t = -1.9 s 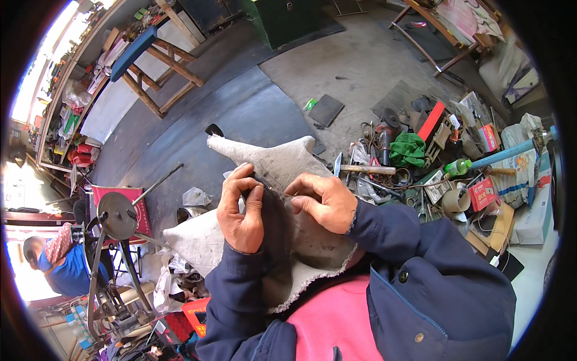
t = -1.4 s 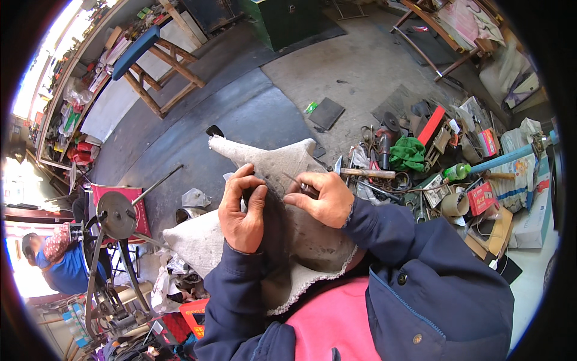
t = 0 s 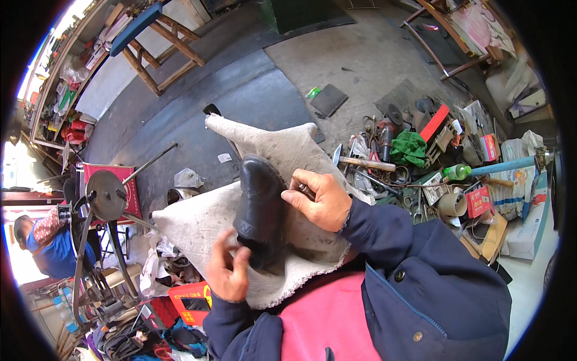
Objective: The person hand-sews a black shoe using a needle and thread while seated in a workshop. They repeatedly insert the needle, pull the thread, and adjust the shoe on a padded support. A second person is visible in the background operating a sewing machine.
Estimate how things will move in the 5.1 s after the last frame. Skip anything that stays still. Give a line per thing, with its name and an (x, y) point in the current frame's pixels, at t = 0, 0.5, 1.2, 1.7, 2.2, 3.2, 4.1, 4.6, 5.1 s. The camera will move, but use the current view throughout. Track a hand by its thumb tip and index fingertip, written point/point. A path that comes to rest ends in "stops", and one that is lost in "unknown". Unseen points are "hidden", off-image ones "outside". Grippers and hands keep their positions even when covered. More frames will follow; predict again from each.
stitching awl with hooked needle: (304, 189) (305, 174) (299, 185) (298, 185) (297, 185) (291, 188) (273, 191) (288, 191) (285, 196)
thin dark sewing thread: hidden (247, 251) (240, 280) (243, 288) (227, 281) (191, 239) stops
left hand: (244, 251)/(235, 234) (222, 259)/(238, 263) (217, 300)/(225, 309) (224, 312)/(233, 322) (183, 320)/(198, 323) (268, 197)/(233, 152) (271, 194)/(235, 155) (262, 191)/(232, 154) (263, 189)/(234, 154)
right hand: (285, 196)/(296, 197) (286, 190)/(301, 183) (279, 197)/(294, 193) (279, 193)/(294, 194) (279, 190)/(293, 190) (303, 194)/(280, 171) (279, 195)/(264, 177) (282, 197)/(279, 187) (297, 204)/(275, 184)

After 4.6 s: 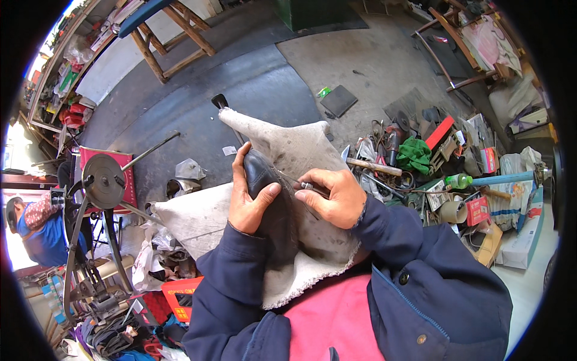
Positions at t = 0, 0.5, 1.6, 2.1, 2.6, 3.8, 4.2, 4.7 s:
black leather shoe: (274, 211) (275, 210) (271, 202) (273, 192) (277, 202) (281, 197) (278, 206) (275, 224)
stitching awl with hooked needle: (307, 187) (305, 192) (310, 184) (316, 179) (311, 181) (318, 166) (317, 183) (330, 173)
thin dark sewing thread: (200, 236) (200, 236) (200, 236) (208, 234) (210, 237) (199, 245) (203, 253) hidden
left hand: (281, 186)/(249, 144) (280, 184)/(251, 145) (280, 254)/(262, 239) (287, 207)/(282, 182) (296, 226)/(290, 193) (297, 223)/(298, 203) (294, 243)/(285, 216) (258, 267)/(265, 268)
right hand: (301, 193)/(297, 183) (316, 201)/(296, 179) (321, 191)/(304, 178) (322, 185)/(304, 174) (326, 186)/(306, 180) (315, 172)/(317, 171) (317, 187)/(310, 183) (331, 178)/(324, 175)

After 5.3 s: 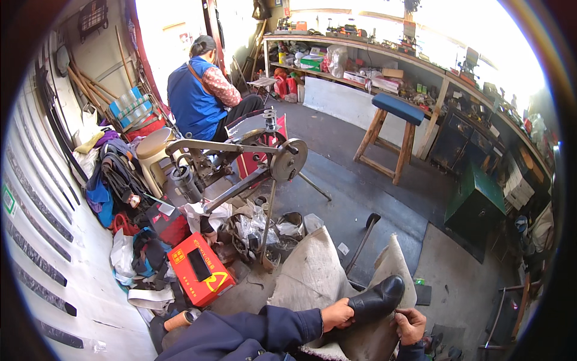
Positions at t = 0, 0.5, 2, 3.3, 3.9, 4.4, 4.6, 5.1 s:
black leather shoe: (372, 302) (377, 303) (371, 302) (361, 305) (364, 303) (377, 300) (373, 297) (369, 300)
stitching awl with hooked needle: (400, 314) (406, 309) (407, 324) (408, 303) (397, 318) (386, 323) (386, 319) (393, 314)
left hand: (356, 316)/(362, 314) (360, 321)/(372, 317) (358, 315)/(360, 317) (308, 281)/(309, 291) (340, 298)/(354, 272) (376, 313)/(394, 291) (376, 307)/(391, 288) (374, 306)/(391, 284)
right hand: (397, 316)/(395, 313) (400, 314)/(400, 314) (417, 322)/(408, 306) (394, 297)/(405, 305) (397, 312)/(391, 313) (394, 311)/(381, 326) (392, 307)/(378, 324) (392, 312)/(390, 309)

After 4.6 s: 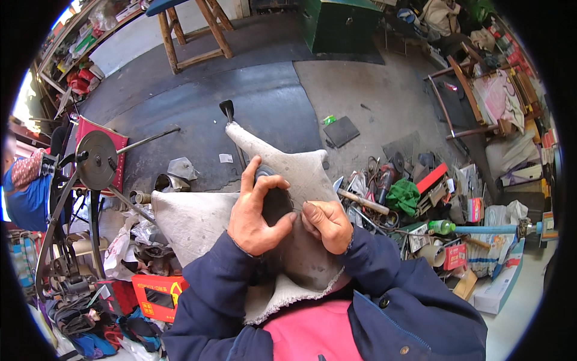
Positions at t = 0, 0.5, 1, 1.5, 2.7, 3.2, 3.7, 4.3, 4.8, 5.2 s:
black leather shoe: (274, 212) (272, 220) (273, 230) (277, 233) (269, 230) stops
stitching awl with hooked needle: (313, 221) (317, 206) (314, 225) (309, 216) (311, 206) (307, 216) (312, 210) (304, 212) (301, 213) (310, 208)
thin dark sewing thread: (297, 209) (300, 204) (295, 210) (288, 203) hidden hidden (238, 260) (236, 289) (229, 294) (185, 254)
left hand: (290, 216)/(285, 185) (286, 219)/(280, 181) (283, 218)/(286, 191) (276, 204)/(275, 199) (279, 206)/(266, 171) (245, 227)/(227, 195) (219, 280)/(232, 285) (195, 299)/(206, 311) (182, 313)/(196, 322) (187, 264)/(164, 242)
right hand: (306, 205)/(311, 230) (313, 207)/(309, 203) (312, 220)/(303, 217) (306, 219)/(296, 208) (298, 208)/(299, 210) (293, 218)/(299, 219) (294, 213)/(306, 215) (285, 219)/(299, 215) (283, 218)/(296, 215) (291, 214)/(304, 214)

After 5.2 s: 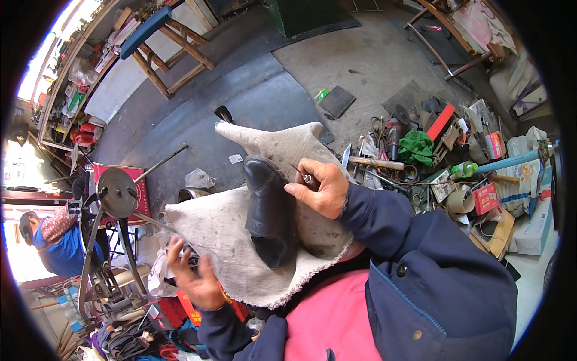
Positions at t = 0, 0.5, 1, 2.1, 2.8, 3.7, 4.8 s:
stitching awl with hooked needle: (307, 178) (309, 174) (295, 194) (284, 195) (292, 182) (308, 151) (298, 191)
thin dark sewing thread: (207, 251) (218, 216) stops
left hand: (207, 257)/(183, 242) (279, 197)/(243, 153) (276, 196)/(241, 154) (277, 195)/(241, 157) (285, 198)/(249, 156) (278, 194)/(247, 154) (283, 191)/(252, 155)
right hand: (289, 189)/(302, 186) (310, 181)/(296, 159) (303, 199)/(279, 182) (291, 202)/(274, 184) (309, 186)/(288, 182) (302, 162)/(305, 151) (306, 195)/(289, 188)

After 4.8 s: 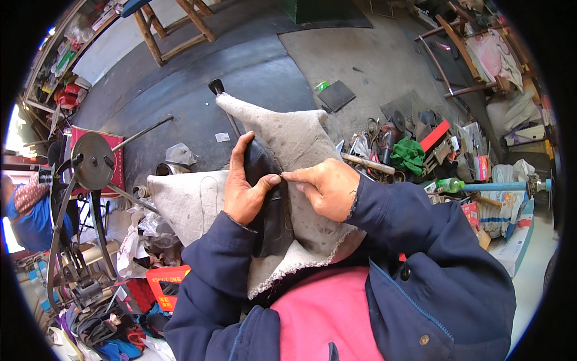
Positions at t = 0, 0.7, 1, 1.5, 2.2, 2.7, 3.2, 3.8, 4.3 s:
black leather shoe: (269, 196) (264, 181) (267, 175) (267, 186) (270, 177) (269, 171) (271, 168) (279, 182) (271, 186)
stitching awl with hooked needle: (298, 181) (312, 176) (317, 173) (308, 168) (310, 156) (305, 158) (310, 158) (324, 163) (323, 163)
thin dark sewing thread: (206, 194) (206, 194) (206, 194) (206, 203) (212, 218) (214, 211) (215, 212) (231, 219) hidden
left hand: (280, 179)/(251, 135) (285, 246)/(267, 221) (300, 224)/(282, 176) (258, 186)/(271, 176) (286, 206)/(288, 175) (284, 202)/(287, 178) (288, 207)/(291, 187) (205, 247)/(207, 236) (256, 221)/(245, 206)
right hand: (305, 187)/(287, 176) (318, 181)/(300, 167) (321, 179)/(305, 164) (313, 175)/(295, 162) (317, 158)/(301, 157) (309, 160)/(302, 159) (307, 161)/(304, 159) (322, 167)/(315, 160) (322, 168)/(315, 161)

